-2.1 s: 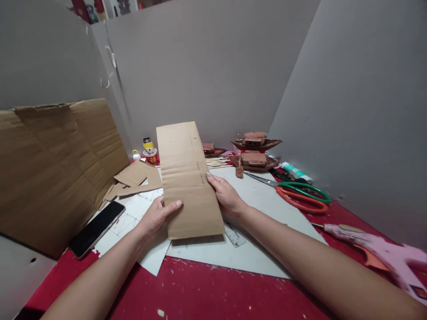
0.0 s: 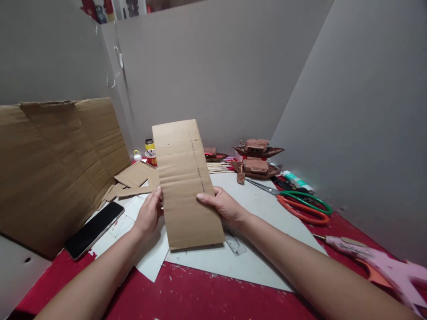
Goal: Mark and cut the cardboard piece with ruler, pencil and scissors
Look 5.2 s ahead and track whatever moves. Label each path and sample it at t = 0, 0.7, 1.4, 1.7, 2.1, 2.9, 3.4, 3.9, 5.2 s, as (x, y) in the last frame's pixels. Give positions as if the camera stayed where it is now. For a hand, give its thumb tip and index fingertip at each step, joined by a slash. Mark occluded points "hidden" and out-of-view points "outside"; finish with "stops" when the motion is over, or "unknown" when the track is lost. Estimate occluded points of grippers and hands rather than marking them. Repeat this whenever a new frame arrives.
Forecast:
marked rectangular cardboard piece: (187, 184) (192, 191) (193, 187) (193, 189) (193, 188) (180, 179) (176, 174) (178, 179) (185, 171)
left hand: (164, 187)/(171, 188) (185, 204)/(190, 197) (191, 216)/(194, 203) (192, 215)/(196, 203) (190, 214)/(194, 202) (183, 203)/(183, 193) (184, 204)/(183, 194) (184, 201)/(182, 191) (171, 194)/(171, 193)
right hand: (197, 197)/(192, 195) (201, 190)/(194, 190) (204, 187)/(194, 188) (203, 190)/(192, 187) (203, 190)/(193, 189) (198, 198)/(188, 193) (194, 198)/(187, 190) (195, 192)/(188, 185) (207, 181)/(202, 180)

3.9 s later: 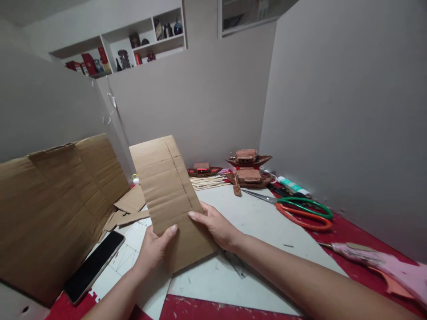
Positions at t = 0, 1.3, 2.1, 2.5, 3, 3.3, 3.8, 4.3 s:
marked rectangular cardboard piece: (172, 203) (178, 194) (173, 197) (171, 197) (174, 198) (172, 199) (172, 201) (166, 210)
left hand: (179, 225)/(179, 214) (168, 219)/(168, 217) (171, 221)/(173, 217) (171, 222)/(174, 218) (169, 221)/(171, 217) (166, 218)/(168, 217) (170, 221)/(171, 216) (165, 216)/(165, 213)
right hand: (189, 214)/(182, 207) (199, 202)/(195, 201) (197, 204)/(191, 202) (196, 204)/(190, 205) (196, 203)/(191, 204) (196, 205)/(192, 207) (195, 205)/(193, 208) (191, 210)/(191, 215)

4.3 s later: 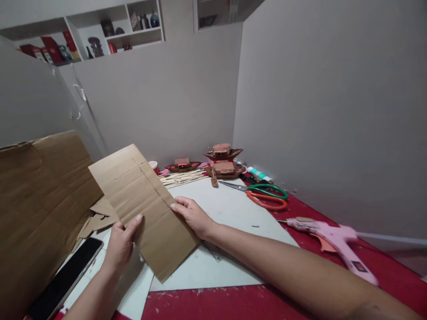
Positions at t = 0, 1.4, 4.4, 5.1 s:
marked rectangular cardboard piece: (144, 209) (143, 207) (116, 202) (151, 194)
scissors with green and orange handles: (258, 193) (258, 193) (276, 201) (246, 210)
left hand: (144, 216)/(144, 212) (146, 219)/(144, 206) (138, 224)/(143, 233) (175, 241)/(177, 220)
right hand: (169, 207)/(169, 211) (170, 210)/(168, 208) (253, 207)/(260, 207) (220, 215)/(222, 210)

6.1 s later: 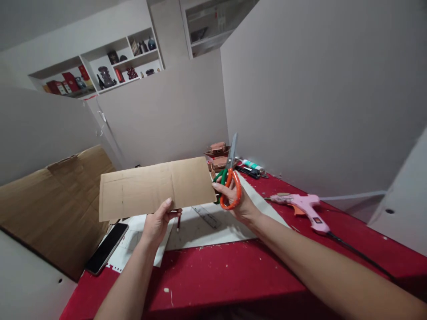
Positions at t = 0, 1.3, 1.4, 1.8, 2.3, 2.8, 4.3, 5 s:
marked rectangular cardboard piece: (158, 188) (160, 191) (159, 191) (155, 189) (136, 187) (137, 184) (166, 206) (165, 206)
scissors with green and orange handles: (230, 180) (217, 192) (216, 192) (217, 190) (218, 186) (221, 194) (217, 189) (217, 189)
red pencil: (179, 220) (179, 220) (179, 220) (179, 220) (179, 220) (179, 220) (214, 195) (204, 211)
left hand: (173, 200)/(173, 204) (173, 204)/(172, 204) (173, 204)/(172, 204) (171, 203)/(171, 204) (150, 195)/(150, 193) (138, 192)/(139, 190) (153, 214)/(145, 203) (154, 217)/(143, 206)
right hand: (212, 184)/(218, 180) (202, 199)/(202, 190) (201, 199)/(201, 192) (206, 191)/(211, 195) (209, 189)/(216, 193) (222, 196)/(229, 197) (222, 197)/(221, 201) (207, 215)/(208, 212)

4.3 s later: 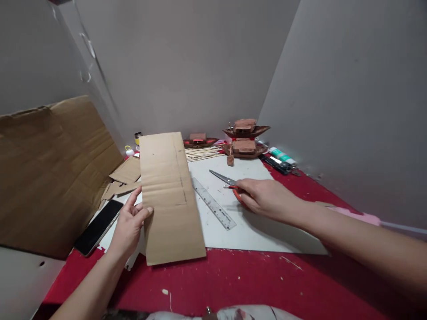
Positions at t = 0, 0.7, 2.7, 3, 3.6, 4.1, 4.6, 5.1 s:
marked rectangular cardboard piece: (169, 196) (169, 195) (172, 194) (167, 191) (167, 186) (150, 171) (129, 145) (156, 150)
scissors with green and orange handles: (232, 184) (232, 184) (232, 184) (232, 184) (232, 184) (245, 186) (244, 190) (244, 192)
red pencil: (232, 188) (214, 203) (219, 184) (217, 189) (205, 186) (213, 196) stops
left hand: (154, 207)/(143, 186) (156, 212)/(140, 189) (150, 220)/(140, 197) (149, 210)/(142, 194) (153, 215)/(152, 201) (145, 199)/(132, 191) (164, 180)/(147, 197) (168, 169)/(160, 184)
right hand: (242, 193)/(238, 195) (218, 209)/(218, 204) (223, 188)/(218, 179) (224, 192)/(215, 191) (217, 189)/(209, 193) (244, 183)/(238, 177) (249, 195)/(252, 192) (246, 192)/(249, 189)

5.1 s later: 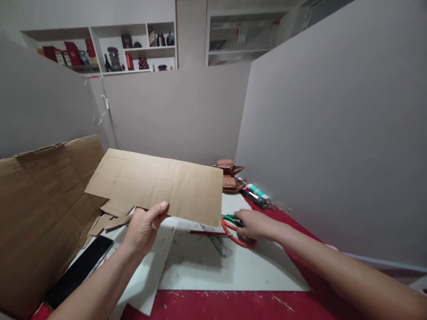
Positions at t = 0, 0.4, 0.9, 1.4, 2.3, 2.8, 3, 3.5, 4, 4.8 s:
marked rectangular cardboard piece: (159, 185) (151, 170) (125, 159) (107, 169) (127, 171) (127, 172) (128, 172) (128, 172) (126, 173) (125, 177)
scissors with green and orange handles: (232, 226) (230, 221) (209, 217) (185, 211) (184, 204) (185, 205) (186, 205) (187, 205) (188, 205) (185, 207)
left hand: (169, 202)/(161, 215) (162, 181)/(160, 186) (149, 167)/(149, 173) (143, 169)/(147, 171) (158, 172)/(156, 170) (160, 173)/(162, 173) (161, 173)/(163, 175) (162, 172)/(166, 177) (162, 171)/(164, 178) (158, 171)/(159, 174)
right hand: (235, 227)/(237, 223) (236, 224)/(239, 222) (201, 226)/(212, 223) (181, 223)/(178, 213) (181, 213)/(174, 206) (183, 214)/(176, 212) (180, 209)/(181, 215) (178, 208)/(184, 216) (180, 208)/(187, 217) (181, 210)/(181, 220)

